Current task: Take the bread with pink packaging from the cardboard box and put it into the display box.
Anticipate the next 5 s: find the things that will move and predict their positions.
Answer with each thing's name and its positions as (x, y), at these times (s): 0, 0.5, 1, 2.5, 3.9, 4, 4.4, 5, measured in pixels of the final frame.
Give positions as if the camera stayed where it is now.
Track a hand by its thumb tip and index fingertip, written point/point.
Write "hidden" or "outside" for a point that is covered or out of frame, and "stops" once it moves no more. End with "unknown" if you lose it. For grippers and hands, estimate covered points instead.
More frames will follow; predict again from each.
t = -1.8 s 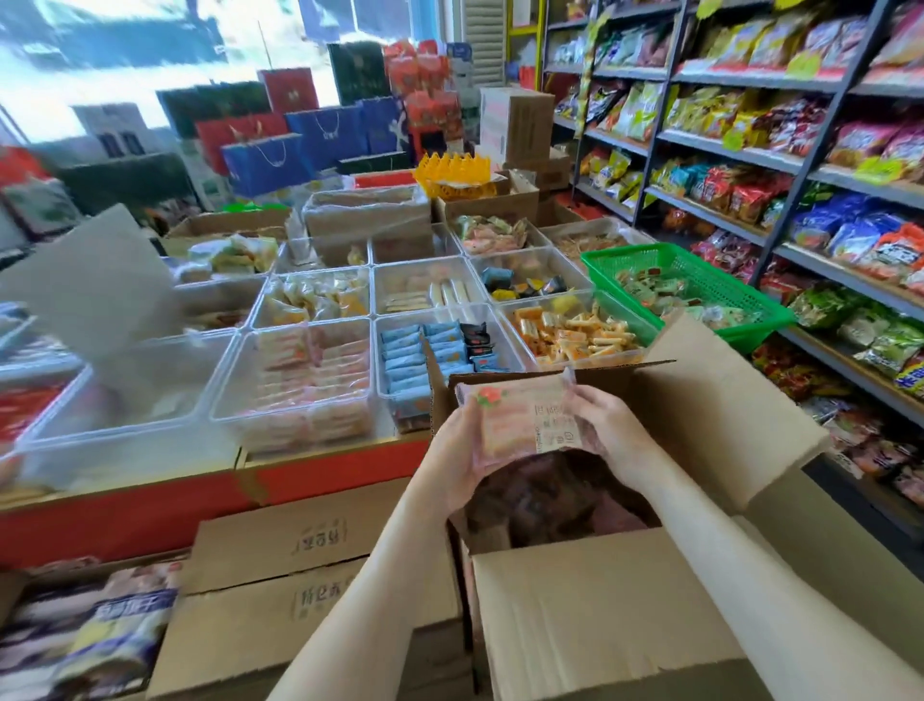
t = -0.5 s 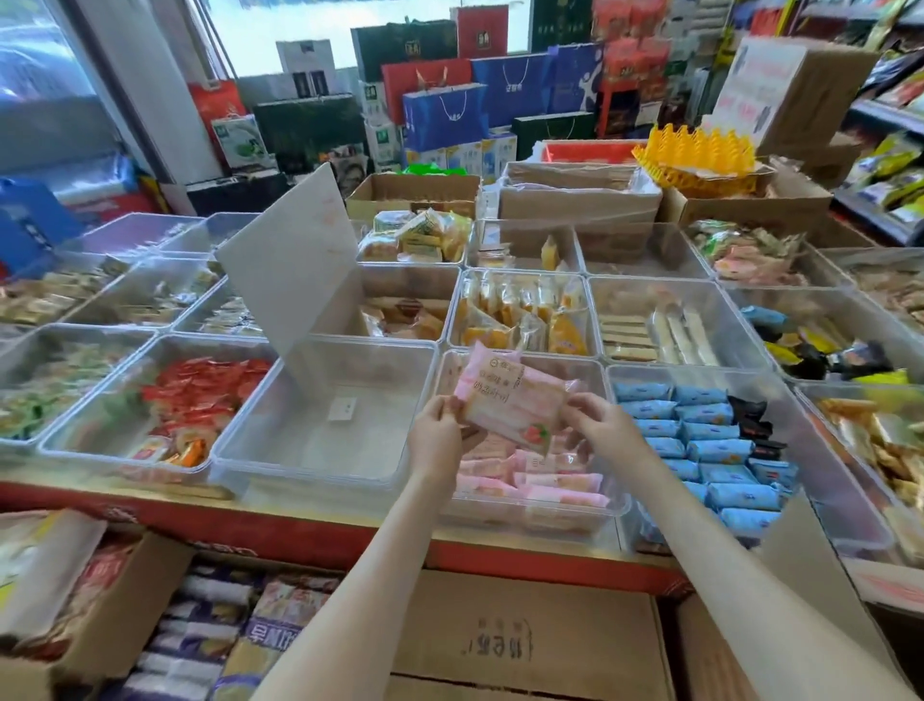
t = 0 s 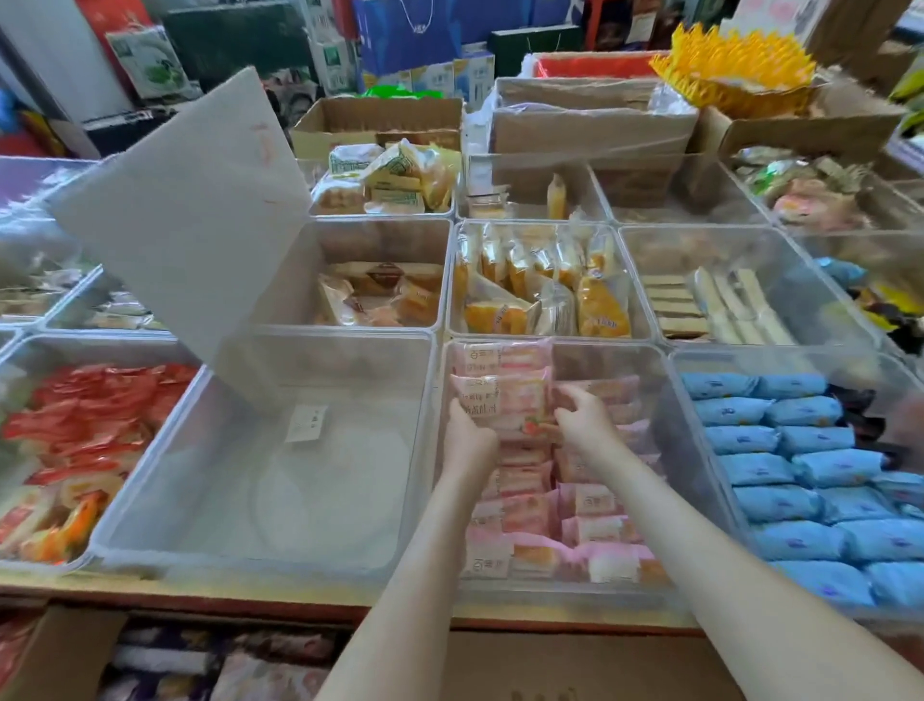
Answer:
pink packaged bread: hidden hidden hidden hidden outside outside hidden (553, 508)
left hand: (487, 443)/(479, 401) (524, 453)/(478, 382) outside outside outside unknown
right hand: (561, 415)/(541, 391) (569, 436)/(584, 388) outside outside outside unknown

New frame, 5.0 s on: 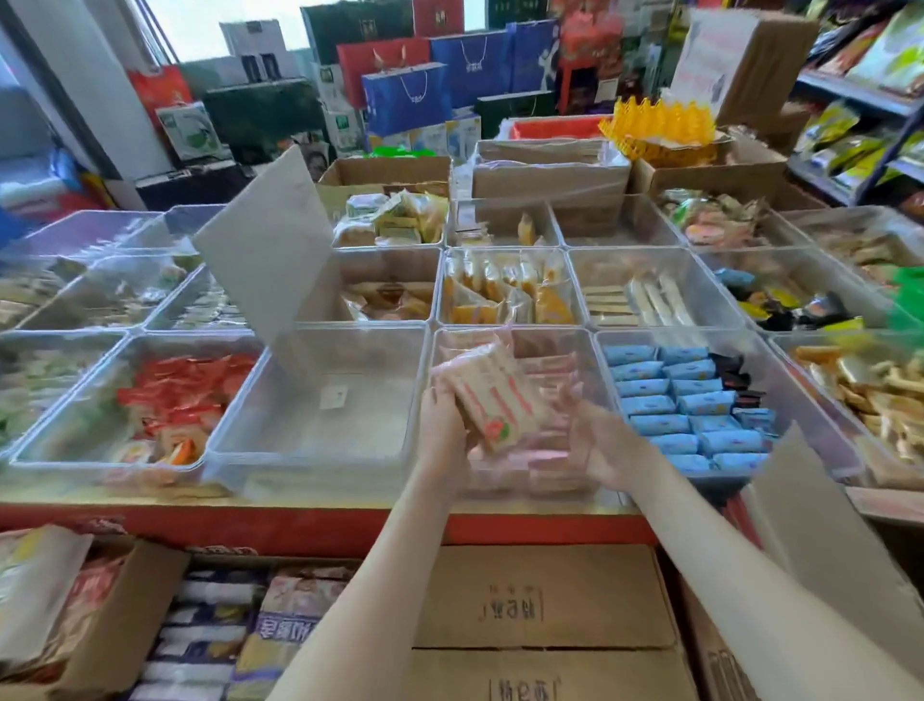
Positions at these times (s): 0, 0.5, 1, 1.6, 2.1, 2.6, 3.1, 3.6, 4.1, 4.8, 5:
pink packaged bread: (491, 395) (492, 381) (476, 388) (468, 387) stops
pink packaged bread: hidden hidden hidden hidden hidden hidden hidden (862, 600) outside (603, 536) (553, 456)
left hand: (444, 377)/(468, 378) (433, 353)/(427, 340) (461, 419)/(446, 386) (556, 405)/(547, 382) outside outside/(923, 629) (836, 649)/(775, 595) (857, 603)/(850, 612) outside (527, 449)/(564, 461) (494, 407)/(522, 425)
right hand: (548, 385)/(521, 405) (516, 375)/(515, 361) (505, 392)/(507, 375) (572, 398)/(569, 371) outside outside (801, 577)/(786, 573) (908, 666)/(904, 660) outside (588, 481)/(580, 471) (541, 437)/(579, 419)

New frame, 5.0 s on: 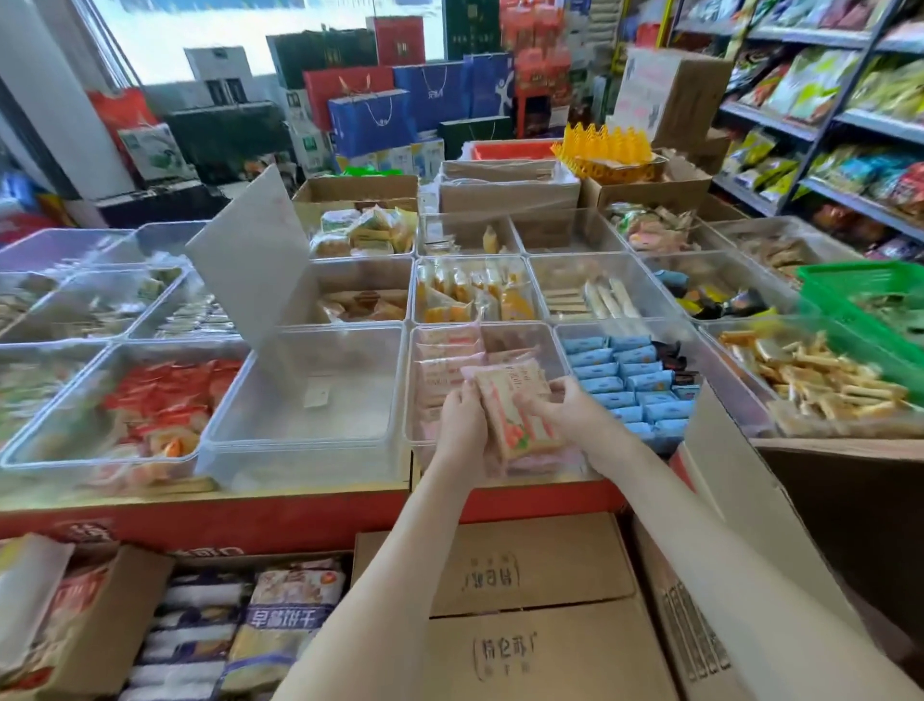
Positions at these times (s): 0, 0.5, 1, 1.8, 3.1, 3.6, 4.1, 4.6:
pink packaged bread: (517, 408) (516, 347) (510, 358) (524, 347) (512, 339) stops
pink packaged bread: outside outside outside outside outside (868, 601) (876, 609) outside
left hand: (468, 376)/(492, 392) (509, 325)/(511, 340) (491, 353)/(472, 323) (527, 344)/(509, 308) (879, 584)/(881, 563) (824, 598)/(819, 589) (831, 562)/(850, 595) (923, 532)/outside
right hand: (507, 394)/(539, 385) (508, 365)/(537, 317) (537, 373)/(513, 329) (542, 356)/(534, 307) outside (851, 577)/(846, 570) (854, 576)/(849, 579) outside

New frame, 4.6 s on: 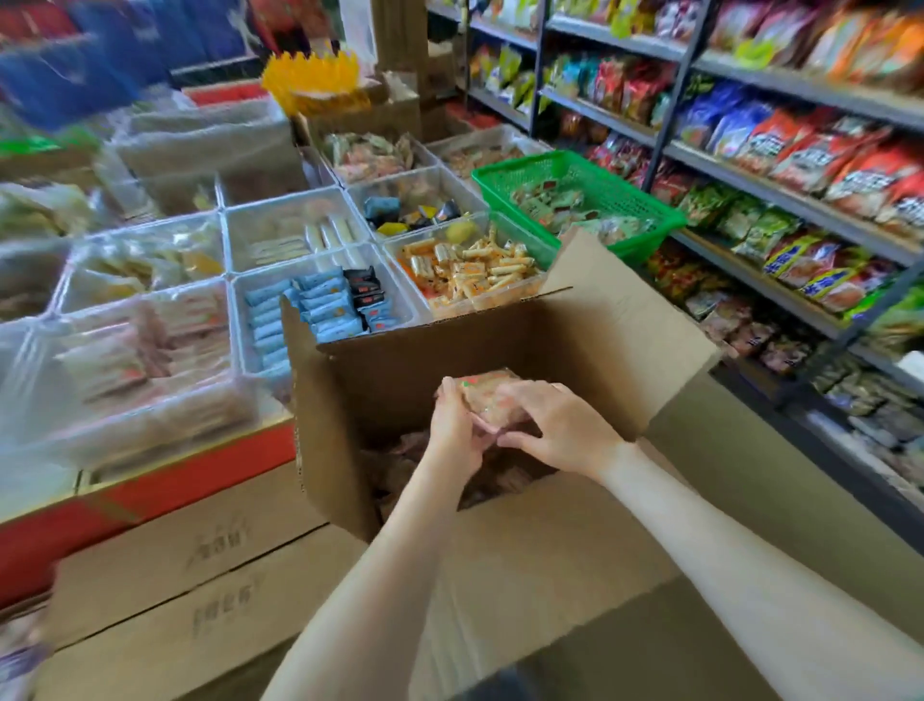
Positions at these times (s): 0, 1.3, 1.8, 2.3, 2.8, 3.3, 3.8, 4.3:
pink packaged bread: (491, 400) (43, 354) (90, 345) (187, 317) (193, 330) stops
left hand: (450, 375)/(481, 385) outside outside/(33, 349) (103, 298)/(126, 310) (124, 325)/(136, 323) (126, 319)/(126, 287) (171, 324)/(173, 306) (396, 364)/(391, 347)
right hand: (498, 434)/(497, 391) (2, 353)/(62, 361) (97, 299)/(107, 304) (204, 290)/(205, 296) (202, 306)/(207, 308) (175, 337)/(205, 302) (191, 299)/(192, 280) (433, 380)/(427, 366)

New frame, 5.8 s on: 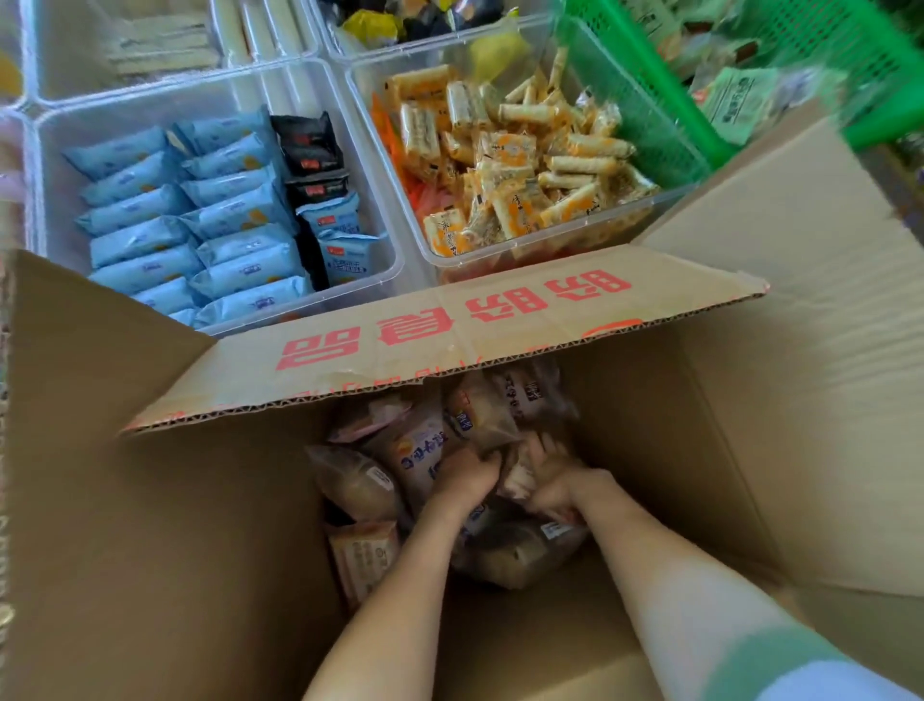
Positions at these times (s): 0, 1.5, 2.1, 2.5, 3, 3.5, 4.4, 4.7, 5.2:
pink packaged bread: (520, 471) outside outside outside outside stops
left hand: (498, 450)/(491, 454) outside outside outside outside outside (431, 463)/(398, 421) (431, 476)/(370, 433) (400, 479)/(350, 481)
right hand: (522, 504)/(524, 427) outside outside/(19, 231) outside outside (58, 588)/(47, 491) (457, 452)/(460, 393) (455, 473)/(451, 419) (458, 464)/(454, 438)

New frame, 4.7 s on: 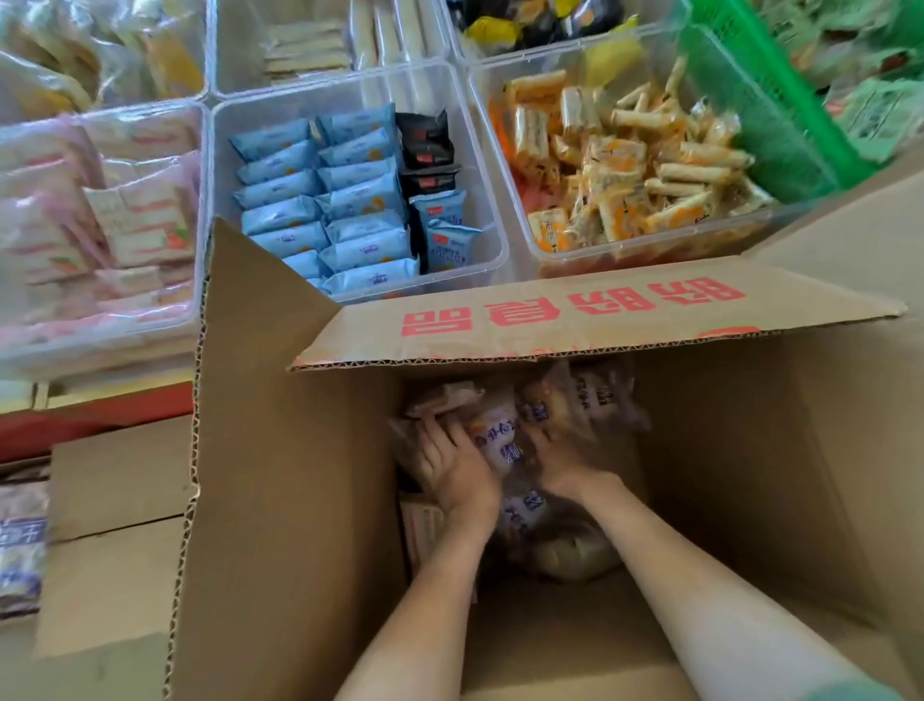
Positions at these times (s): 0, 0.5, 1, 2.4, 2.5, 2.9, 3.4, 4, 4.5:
pink packaged bread: (443, 399) (443, 399) (443, 399) (666, 445) (654, 515) (256, 520) outside (85, 264) (75, 278)
left hand: (498, 462)/(445, 413) (471, 460)/(424, 454) (483, 451)/(470, 418) (584, 495)/(609, 496) (541, 620)/(573, 598) outside outside outside outside
right hand: (520, 464)/(521, 412) (526, 455)/(523, 430) (575, 428)/(577, 421) (796, 575)/(748, 479) outside/(765, 625) unknown

